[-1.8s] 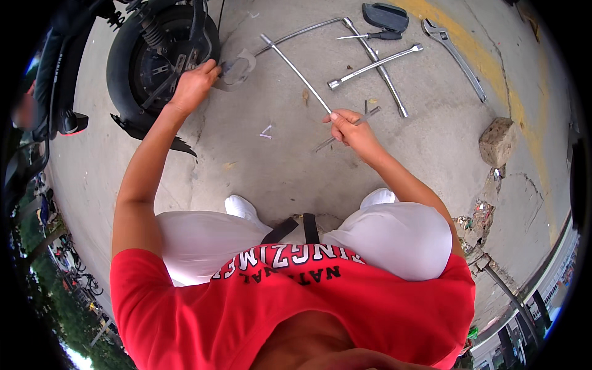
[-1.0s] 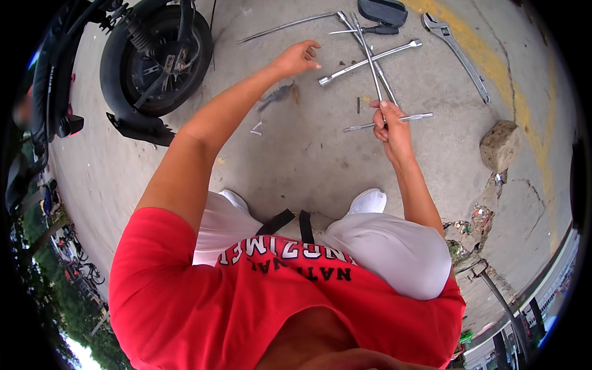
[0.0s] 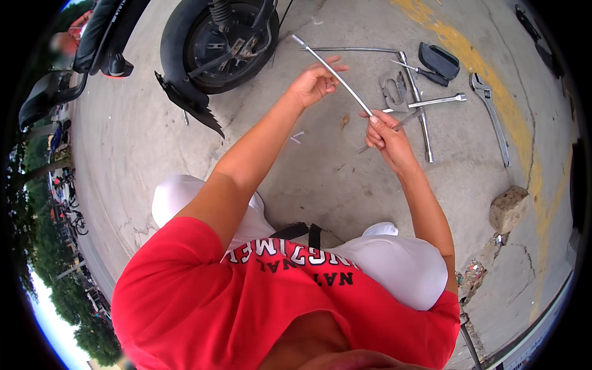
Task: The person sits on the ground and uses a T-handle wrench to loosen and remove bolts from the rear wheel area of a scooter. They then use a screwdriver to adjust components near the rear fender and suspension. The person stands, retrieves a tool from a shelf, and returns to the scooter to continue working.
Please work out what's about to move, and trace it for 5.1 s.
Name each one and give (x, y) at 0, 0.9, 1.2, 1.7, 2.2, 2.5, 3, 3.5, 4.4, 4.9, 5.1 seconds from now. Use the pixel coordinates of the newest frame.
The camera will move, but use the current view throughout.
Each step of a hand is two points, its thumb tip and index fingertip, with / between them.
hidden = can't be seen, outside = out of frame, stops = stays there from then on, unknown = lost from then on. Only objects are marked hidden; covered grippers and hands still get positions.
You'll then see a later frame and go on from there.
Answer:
chrome T-handle socket wrench: (346, 85) (299, 79) (298, 72) (300, 76) (298, 70) (300, 70) (306, 75) (301, 70) (305, 76) (297, 69) (300, 73)
left hand: (332, 72)/(340, 61) (278, 52)/(279, 62) (378, 61)/(369, 81) (377, 68)/(370, 90) (332, 109)/(315, 129) (352, 110)/(332, 109) (338, 121)/(330, 116) (369, 92)/(372, 92) (349, 103)/(351, 120) (363, 101)/(365, 100) (368, 88)/(362, 76)
right hand: (372, 117)/(361, 117) (321, 99)/(311, 103) (324, 88)/(322, 94) (325, 95)/(318, 96) (333, 109)/(337, 105) (339, 108)/(336, 98) (361, 72)/(345, 71) (295, 103)/(309, 107) (353, 74)/(350, 77) (308, 84)/(316, 89) (297, 116)/(306, 110)

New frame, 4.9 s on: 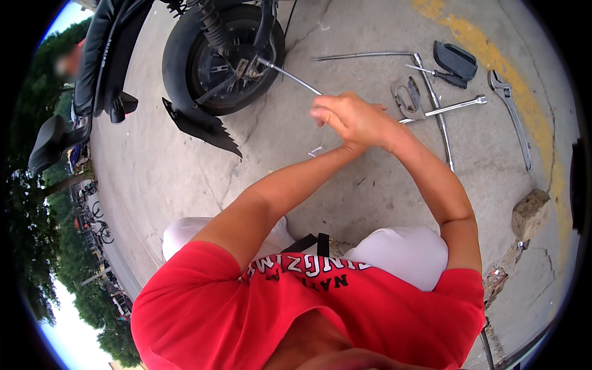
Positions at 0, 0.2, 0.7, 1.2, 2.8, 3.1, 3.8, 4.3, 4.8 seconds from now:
chrome T-handle socket wrench: (308, 87) (311, 91) (316, 89) (318, 93) (318, 91) (320, 88) stops
left hand: (381, 114)/(383, 112) (386, 100)/(378, 85) (364, 120)/(353, 113) (360, 139)/(357, 137) (350, 140)/(342, 137) (356, 139)/(352, 136) (391, 117)/(391, 126) (378, 125)/(370, 126) (372, 134)/(377, 128)
right hand: (320, 109)/(329, 111) (311, 143)/(320, 133) (369, 83)/(363, 86) (376, 59)/(369, 73) (375, 72)/(368, 79) (378, 48)/(370, 62) (354, 60)/(365, 65) (361, 111)/(361, 119) (379, 48)/(373, 64)

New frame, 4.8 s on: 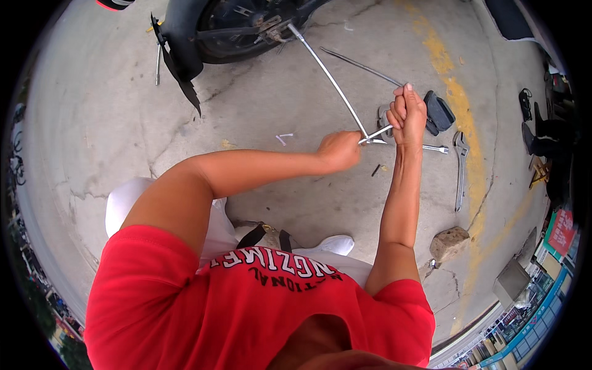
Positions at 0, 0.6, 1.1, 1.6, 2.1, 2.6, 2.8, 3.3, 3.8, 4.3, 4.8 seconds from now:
chrome T-handle socket wrench: (334, 82) (334, 84) (328, 81) (323, 83) (329, 90) (332, 82) (327, 82) (314, 48) (318, 56) (342, 96) (335, 92)
left hand: (355, 144)/(360, 140) (384, 134)/(383, 128) (340, 142)/(322, 129) (336, 138)/(323, 134) (339, 140)/(332, 137) (369, 135)/(369, 126) (373, 136)/(374, 119) (393, 117)/(370, 118) (351, 133)/(345, 135) (340, 136)/(335, 136) (375, 120)/(378, 119)
right hand: (409, 86)/(397, 94) (345, 121)/(344, 132) (370, 109)/(369, 111) (363, 103)/(359, 103) (397, 95)/(383, 99) (371, 117)/(359, 124) (407, 106)/(391, 99) (355, 112)/(360, 116) (352, 108)/(354, 111) (407, 86)/(390, 99) (302, 152)/(313, 149)

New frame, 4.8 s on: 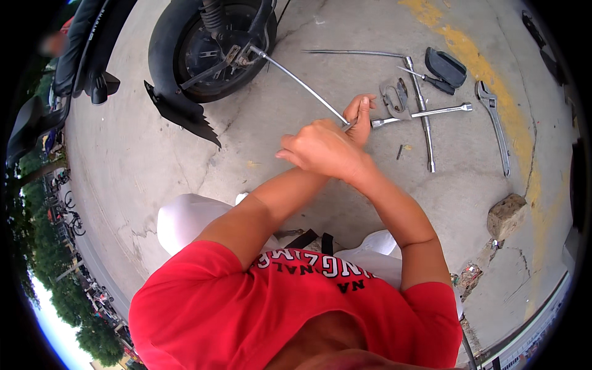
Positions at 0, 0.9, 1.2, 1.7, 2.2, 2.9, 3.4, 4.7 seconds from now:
chrome T-handle socket wrench: (306, 88) (310, 85) (313, 76) (304, 82) (303, 80) (307, 79) (304, 84) (299, 82)
left hand: (367, 98)/(373, 97) (345, 134)/(341, 135) (381, 78)/(387, 76) (385, 106)/(393, 93) (324, 85)/(337, 79) (323, 68)/(332, 81) (302, 63)/(314, 73) (264, 48)/(265, 47)
right hand: (284, 156)/(298, 149) (376, 56)/(365, 68) (270, 185)/(279, 179) (367, 101)/(338, 118) (366, 102)/(360, 98) (363, 152)/(350, 132) (381, 120)/(384, 114) (334, 95)/(344, 93)

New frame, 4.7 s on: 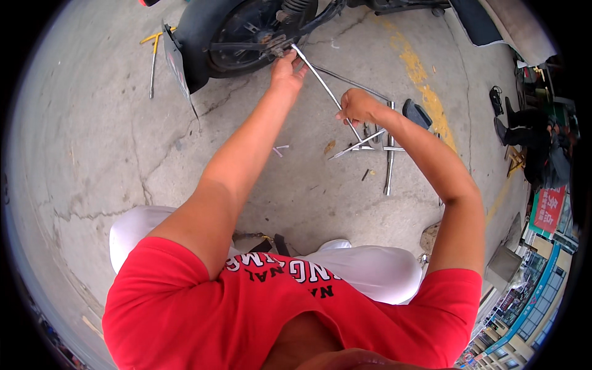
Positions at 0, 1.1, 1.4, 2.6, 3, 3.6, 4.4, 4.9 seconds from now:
chrome T-handle socket wrench: (333, 97) (362, 167) (362, 170) (345, 144) stops
left hand: (293, 49)/(293, 48) (321, 114)/(323, 117) (327, 121)/(328, 124) (299, 16)/(280, 1) (302, 16)/(282, 2) (299, 15)/(280, 1) (161, 35)/(168, 54) (166, 72)/(182, 72)
right hand: (339, 116)/(347, 117) (344, 168)/(343, 175) (339, 174)/(338, 182) (335, 2)/(334, 14) (337, 3)/(342, 15) outside/(343, 3) (312, 28)/(307, 28) (311, 47)/(308, 48)

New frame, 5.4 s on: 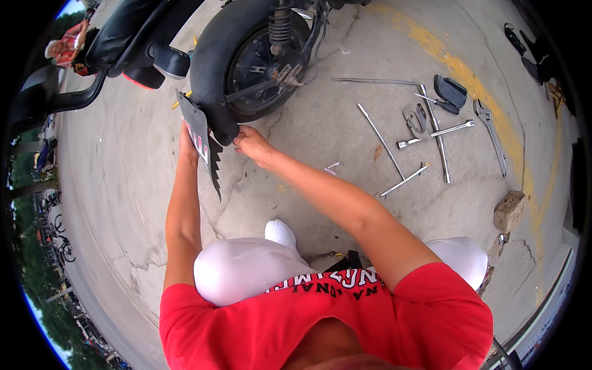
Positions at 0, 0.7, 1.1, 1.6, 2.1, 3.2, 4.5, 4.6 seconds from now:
black-handled screwdriver: (442, 105) (442, 105) (442, 105) (442, 105) (442, 105) (442, 105) (370, 27) (365, 25)
black rear fender with jagged mudflap: (213, 118) (212, 119) (200, 118) (190, 117) (189, 118) (196, 107) stops
left hand: (187, 116)/(200, 114) (192, 115)/(206, 117) (186, 112)/(203, 113) (175, 113)/(190, 115) (174, 113)/(190, 113) (150, 125)/(166, 119) (285, 7)/(260, 4) (285, 8)/(260, 4)
right hand: (234, 139)/(230, 133) (237, 143)/(226, 128) (224, 144)/(212, 131) (212, 145)/(202, 133) (212, 150)/(200, 137) (342, 170)/(343, 167) (372, 41)/(367, 35) (367, 39)/(362, 32)

